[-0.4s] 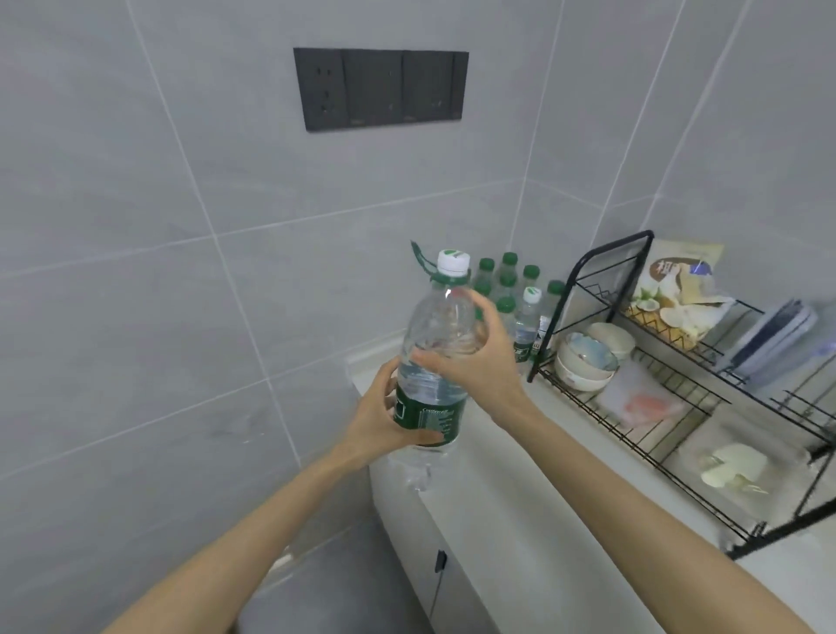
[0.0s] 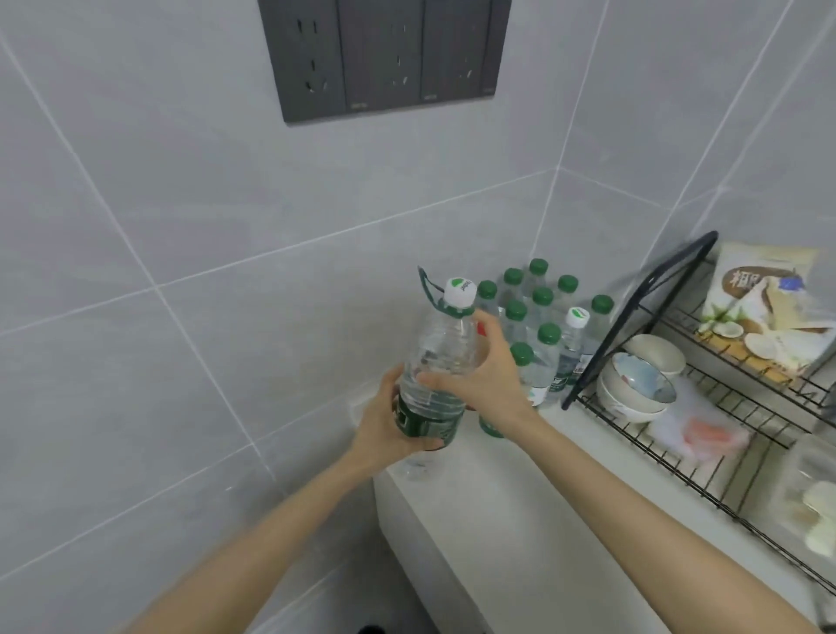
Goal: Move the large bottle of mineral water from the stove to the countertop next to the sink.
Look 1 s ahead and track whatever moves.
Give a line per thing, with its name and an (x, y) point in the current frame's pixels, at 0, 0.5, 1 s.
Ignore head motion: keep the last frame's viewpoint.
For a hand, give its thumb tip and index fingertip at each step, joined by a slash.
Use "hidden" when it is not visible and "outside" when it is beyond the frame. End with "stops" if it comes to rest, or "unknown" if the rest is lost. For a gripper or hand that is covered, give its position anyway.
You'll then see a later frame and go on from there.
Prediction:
large water bottle with green label and handle: (436, 379) (417, 345) (416, 341)
left hand: (448, 447)/(413, 372) (421, 401)/(405, 342) (421, 396)/(403, 338)
right hand: (415, 378)/(460, 312) (399, 349)/(430, 295) (399, 340)/(432, 289)

